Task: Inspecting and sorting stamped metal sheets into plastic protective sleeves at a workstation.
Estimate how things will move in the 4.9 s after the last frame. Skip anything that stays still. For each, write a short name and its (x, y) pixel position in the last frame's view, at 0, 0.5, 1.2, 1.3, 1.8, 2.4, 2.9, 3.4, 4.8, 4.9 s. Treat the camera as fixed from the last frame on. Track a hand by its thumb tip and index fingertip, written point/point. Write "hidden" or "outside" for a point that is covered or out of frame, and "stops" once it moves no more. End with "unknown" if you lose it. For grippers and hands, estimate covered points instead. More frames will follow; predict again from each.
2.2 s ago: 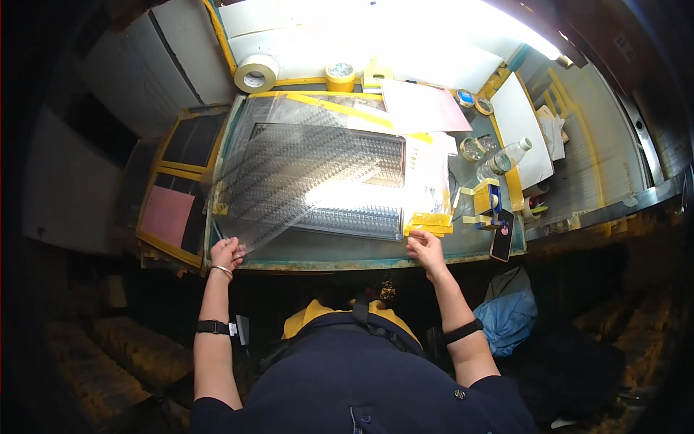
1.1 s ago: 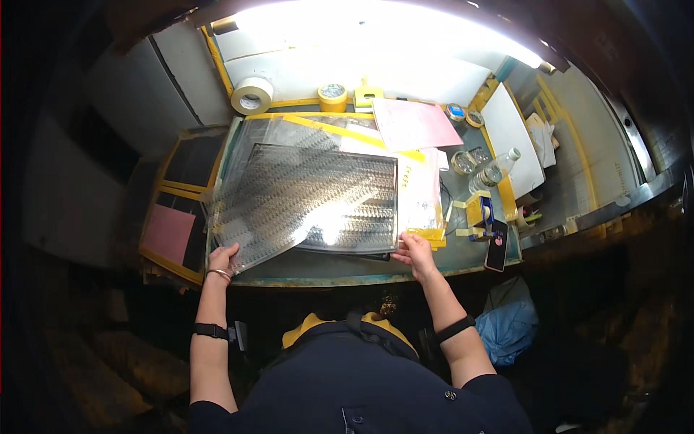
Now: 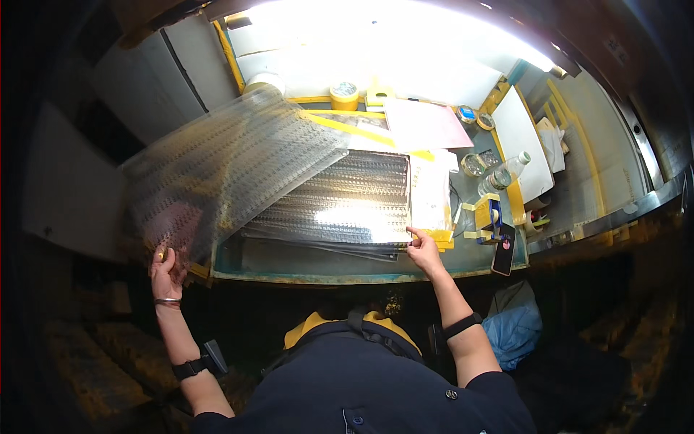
translucent gray patterned sheets: (226, 174) (225, 184) (215, 177) (206, 178) (187, 189) (154, 218) (166, 215) (219, 200) hidden hidden
clear sheet with black dashed rows: (334, 197) (335, 202) (331, 196) (329, 196) (305, 225) (340, 191) (356, 190) (340, 199) (315, 204) (314, 206)
left hand: (170, 248)/(169, 238) (170, 259)/(168, 250) (163, 266)/(160, 253) (162, 266)/(158, 254) (155, 276)/(150, 265) (158, 285)/(152, 278) (169, 271)/(164, 266) (212, 248)/(212, 237) (150, 275)/(180, 254) (144, 286)/(174, 261)
right hand: (411, 249)/(408, 228) (411, 249)/(406, 232) (410, 217)/(409, 215) (404, 209)/(401, 207) (383, 248)/(368, 242) (420, 228)/(422, 211) (453, 242)/(455, 227) (467, 254)/(467, 234) (459, 251)/(459, 230) (459, 253)/(459, 231)

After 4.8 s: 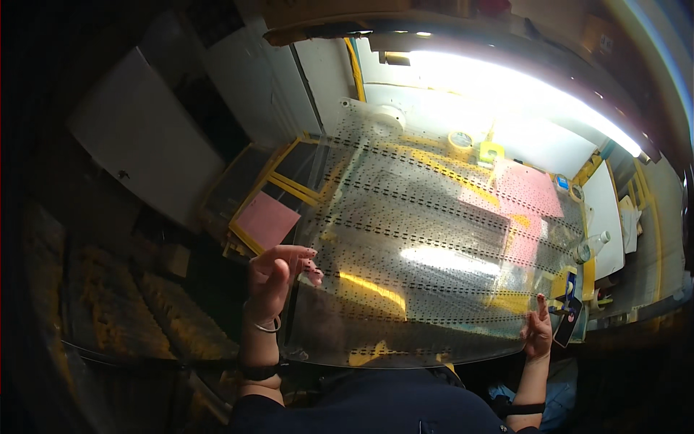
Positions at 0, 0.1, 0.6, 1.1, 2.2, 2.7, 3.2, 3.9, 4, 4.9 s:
clear sheet with black dashed rows: (434, 244) (433, 246) (429, 245) (430, 239) (441, 228) (447, 230) (451, 223) (429, 230) (425, 230) (416, 217)
left hand: (279, 264)/(310, 254) (270, 272)/(304, 258) (281, 254)/(300, 255) (285, 250)/(312, 248) (296, 254)/(304, 240) (319, 266)/(329, 261) (347, 283)/(356, 280) (251, 242)/(255, 226) (249, 243)/(251, 227) (237, 252)/(243, 233)
right hand: (534, 314)/(539, 294) (534, 315)/(538, 295) (533, 314)/(537, 293) (534, 309)/(539, 288) (534, 305)/(535, 283) (534, 305)/(537, 283) (535, 303)/(541, 280) (523, 296)/(514, 277) (523, 295)/(510, 280) (518, 309)/(509, 315)

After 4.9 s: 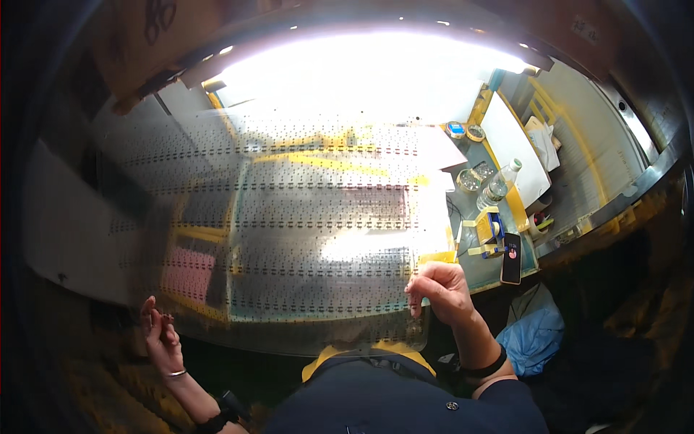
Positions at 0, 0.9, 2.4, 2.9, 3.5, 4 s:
clear sheet with black dashed rows: (271, 228) (252, 207) (318, 192) (317, 183) (315, 177) (333, 178)
left hand: (152, 317)/(149, 298) (163, 314)/(163, 296) (236, 293)/(227, 276) (270, 289)/(235, 288) (273, 288)/(242, 293) (268, 295)/(233, 291)
right hand: (420, 281)/(412, 291) (430, 253)/(422, 251) (446, 243)/(440, 234) (458, 243)/(458, 230) (460, 243)/(458, 229) (453, 246)/(449, 235)

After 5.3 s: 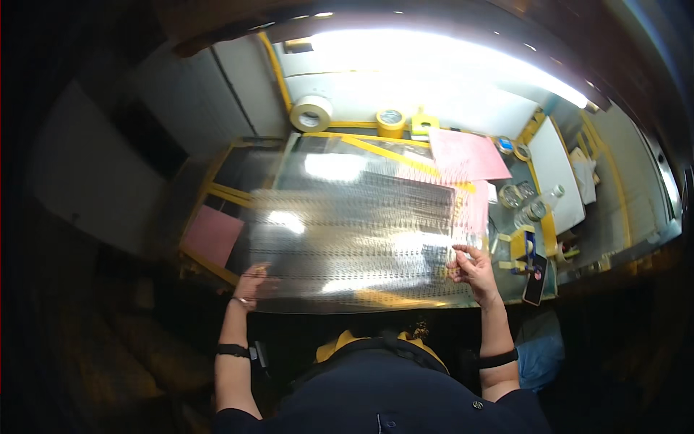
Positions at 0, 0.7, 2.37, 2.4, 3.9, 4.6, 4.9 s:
translucent gray patterned sheets: (331, 228) (350, 234) (209, 205) (208, 207) hidden hidden hidden
clear sheet with black dashed rows: (363, 247) (380, 240) (209, 205) (208, 207) hidden hidden hidden
black-framed sheet with stamped rows: (374, 222) (374, 222) (387, 224) (393, 225) (381, 226) (376, 227) (386, 227)
left hand: (265, 272)/(268, 264) (267, 262)/(271, 256) (181, 279)/(176, 271) (181, 280)/(176, 272) (274, 262)/(278, 260) (256, 279)/(273, 245) (301, 289)/(275, 237)
right hand: (461, 253)/(455, 248) (470, 263)/(472, 259) (458, 262)/(458, 247) (464, 262)/(463, 248) (501, 284)/(499, 270) (504, 279)/(504, 264) (509, 278)/(512, 263)

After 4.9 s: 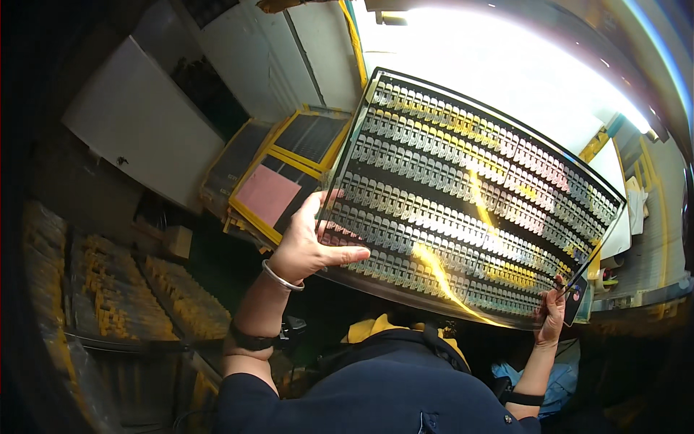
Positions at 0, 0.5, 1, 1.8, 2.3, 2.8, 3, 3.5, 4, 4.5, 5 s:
black-framed sheet with stamped rows: (461, 206) (464, 202) (448, 210) (431, 220) (427, 225) (428, 228) (422, 230) (440, 215) (465, 191) (430, 196) (412, 198)
left hand: (365, 251)/(347, 196) (346, 257)/(344, 238) (326, 254)/(330, 249) (298, 225)/(310, 234) (296, 196)/(306, 197) (321, 183)/(323, 183) (314, 181)/(322, 186) (286, 179)/(310, 178) (294, 224)/(308, 224) (272, 210)/(277, 217) (254, 219)/(263, 223)
right hand: (554, 289)/(559, 275) (553, 296)/(557, 283) (551, 293)/(553, 279) (545, 286)/(545, 270) (546, 287)/(547, 272) (547, 287)/(547, 273) (543, 289)/(544, 272) (538, 285)/(541, 264) (547, 268)/(547, 247) (529, 273)/(513, 254) (519, 277)/(502, 256)

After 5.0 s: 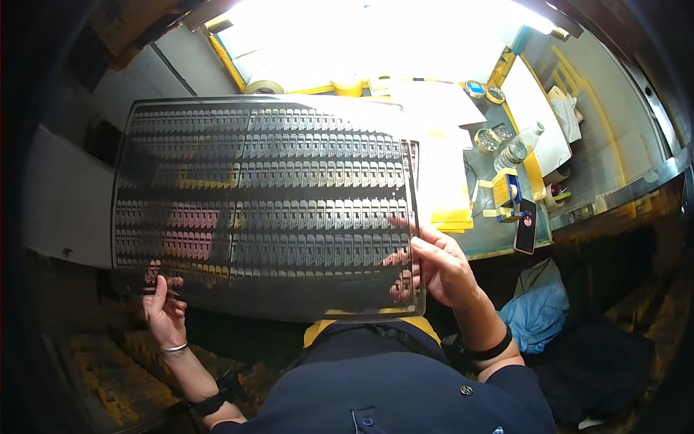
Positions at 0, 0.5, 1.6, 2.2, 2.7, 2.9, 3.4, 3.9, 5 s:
black-framed sheet with stamped rows: (266, 204) (257, 206) (262, 179) (293, 168) (310, 186) (324, 193) (305, 207) (306, 220) (304, 220)
left hand: (157, 277)/(166, 277) (155, 284)/(163, 281) (160, 269)/(178, 274) (174, 266)/(192, 264) (181, 314)/(186, 303) (145, 295)/(174, 278) (189, 199)/(195, 196) (189, 212)/(191, 221) (184, 219)/(190, 223)
right hand: (419, 243)/(396, 223) (393, 256)/(376, 241) (423, 211)/(415, 192) (449, 206)/(449, 189) (460, 217)/(457, 201) (458, 217)/(455, 203) (468, 220)/(467, 205) (470, 229)/(468, 213) (465, 230)/(462, 214)

